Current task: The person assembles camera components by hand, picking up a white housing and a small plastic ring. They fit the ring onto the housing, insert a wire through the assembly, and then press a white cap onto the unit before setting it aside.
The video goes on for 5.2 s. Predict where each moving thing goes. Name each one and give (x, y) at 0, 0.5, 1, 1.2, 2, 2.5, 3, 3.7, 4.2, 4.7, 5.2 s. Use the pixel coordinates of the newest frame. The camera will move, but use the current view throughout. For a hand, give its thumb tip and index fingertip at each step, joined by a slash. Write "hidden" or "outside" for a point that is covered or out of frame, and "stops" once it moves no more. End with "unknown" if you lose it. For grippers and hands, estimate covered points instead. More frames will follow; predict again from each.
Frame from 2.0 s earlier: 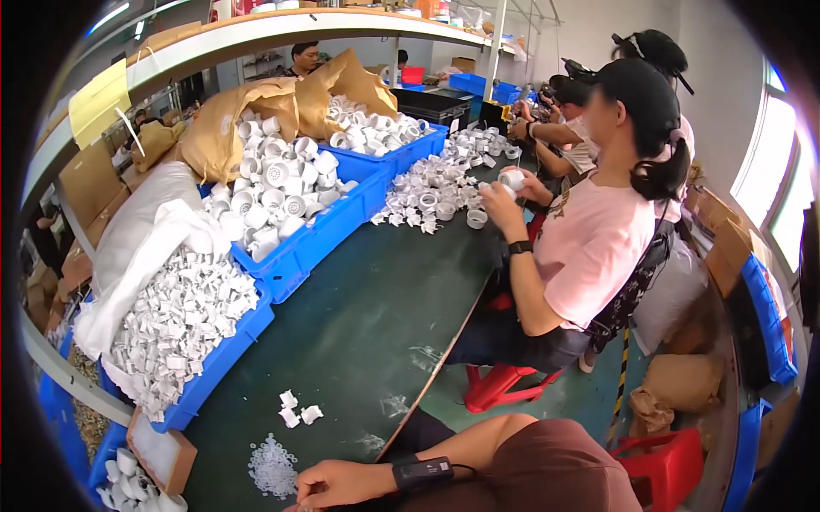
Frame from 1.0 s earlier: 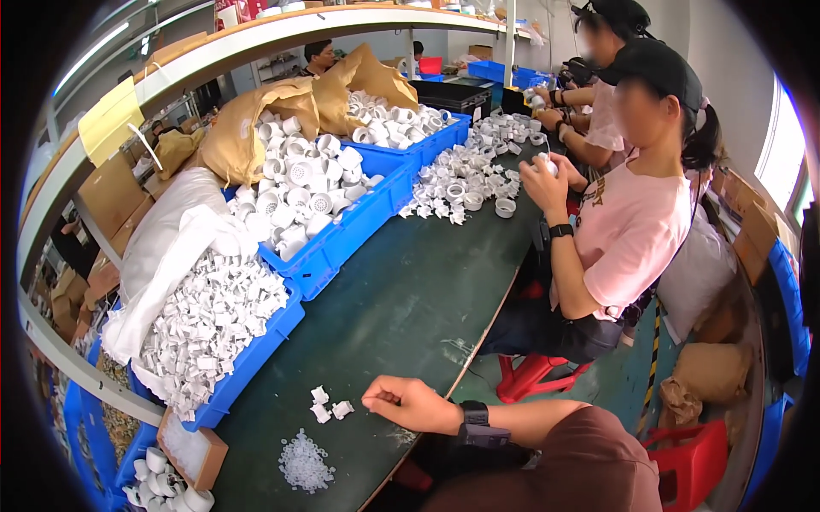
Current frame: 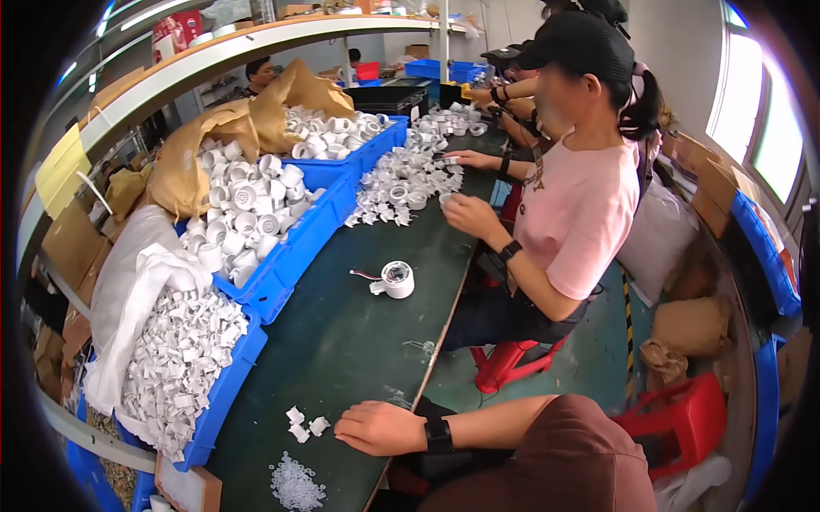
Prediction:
white camera housing with wire: (397, 279) (397, 279) (397, 279) (397, 279) (397, 279) (397, 279) (397, 279) (397, 279) (403, 272) (343, 489) outside
left hand: outside outside outside outside outside outside outside outside outside outside/(319, 505) outside
right hand: (343, 439)/(345, 431) (344, 440)/(343, 433) (345, 442)/(349, 437) (345, 444)/(348, 439) (351, 441)/(354, 435) (355, 437)/(356, 432) (356, 434)/(356, 429) (356, 439)/(356, 434) (402, 290)/(402, 255) (369, 500)/(323, 467) outside/(314, 509)

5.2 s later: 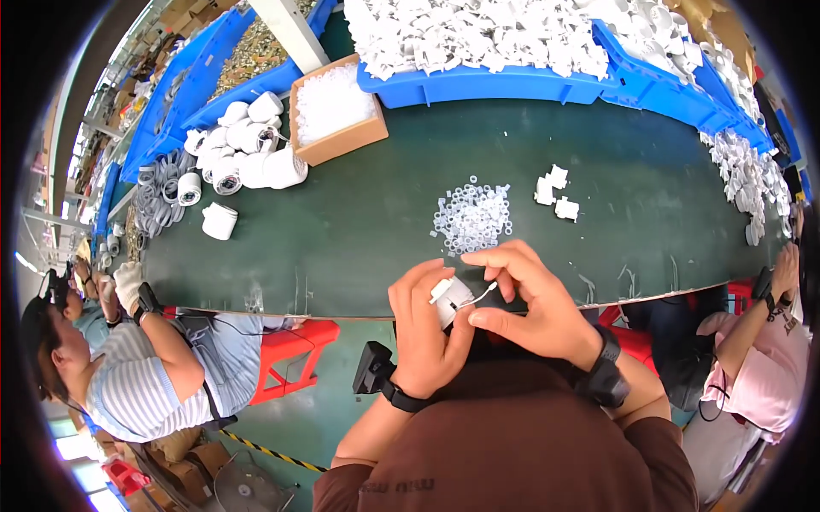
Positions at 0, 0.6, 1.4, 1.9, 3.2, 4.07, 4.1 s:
white camera housing with wire: (452, 301) (477, 301) (490, 319) (449, 303) (468, 303) stops
small white plastic cap: (566, 209) (566, 209) (505, 274) (492, 293) (475, 292) hidden hidden
left hand: (461, 306)/(449, 270) (472, 297)/(473, 286) (482, 302)/(490, 299) (455, 292)/(456, 278) (472, 303)/(473, 272) (478, 310)/(476, 287) (478, 310)/(476, 287)
right hand: (478, 309)/(468, 260) (487, 293)/(484, 285) (513, 285)/(503, 257) (495, 306)/(480, 269) (514, 232)/(519, 226) (489, 301)/(480, 291) (487, 301)/(479, 291)

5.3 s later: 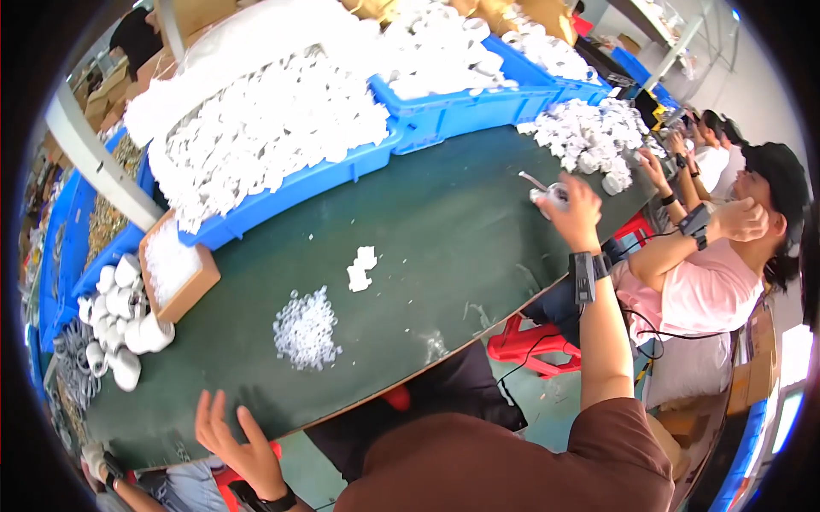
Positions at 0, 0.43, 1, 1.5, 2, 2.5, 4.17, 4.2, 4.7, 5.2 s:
white camera housing with wire: (555, 196) (411, 340) (315, 413) (318, 414) (322, 421) (332, 425) (306, 403) (301, 414) (284, 424) (285, 427)
left hand: (233, 415)/(212, 399) (373, 427)/(316, 370) (308, 407)/(284, 387) (319, 398)/(307, 379) (318, 400)/(313, 383) (317, 401)/(322, 394) (309, 392)/(312, 387) (310, 390)/(313, 385) (304, 397)/(304, 394) (302, 397)/(307, 391)
right hand: (535, 202)/(560, 174) (385, 376)/(370, 315) (332, 420)/(306, 382) (322, 400)/(317, 395) (319, 393)/(317, 394) (325, 360)/(317, 343) (362, 315)/(354, 308) (364, 313)/(356, 305) (360, 308)/(352, 299) (365, 286)/(345, 279)

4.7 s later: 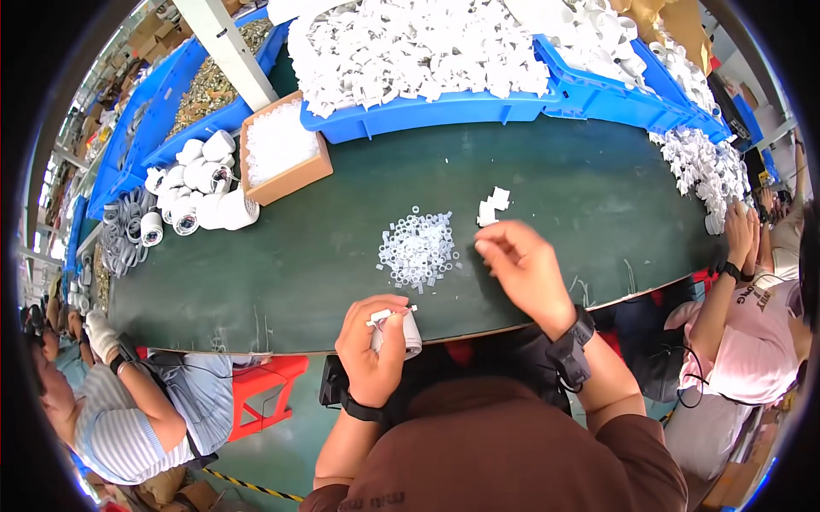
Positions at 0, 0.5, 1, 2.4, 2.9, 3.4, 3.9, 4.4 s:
white camera housing with wire: (398, 333) (402, 332) (407, 330) (418, 327) (420, 327) (424, 327) (422, 329) (419, 331)
small white plastic cap: (487, 212) (483, 220) (507, 235) (417, 313) (433, 312) stops
small translucent plastic ring: hidden hidden hidden hidden (463, 272) (453, 307) hidden hidden
left hand: (397, 314)/(399, 310) (396, 312)/(403, 308) (407, 305)/(411, 301) (432, 319)/(425, 295) (438, 322)/(428, 304) (440, 325)/(431, 308) (441, 323)/(433, 305) (437, 324)/(430, 315)
right hand: (486, 244)/(480, 233) (496, 225)/(481, 211) (516, 249)/(496, 228) (450, 313)/(440, 285) (474, 274)/(473, 264) (468, 305)/(458, 295) (444, 316)/(441, 309) (444, 308)/(437, 303)

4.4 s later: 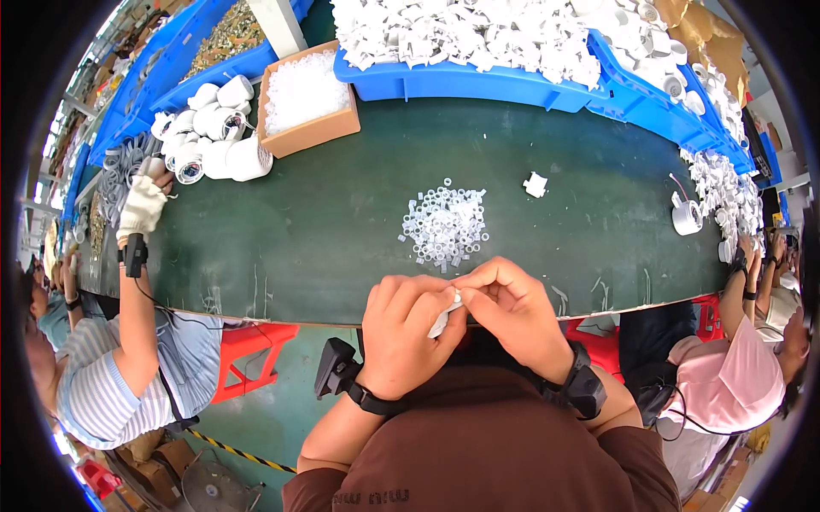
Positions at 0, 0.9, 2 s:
white camera housing with wire: (443, 317) (155, 202) hidden
white camera housing with wire: (687, 216) (673, 225) hidden
left hand: (452, 309)/(448, 298) (411, 303)/(418, 290) (431, 307)/(405, 263)
right hand: (464, 293)/(456, 287) (613, 225)/(631, 203) (418, 304)/(419, 291)

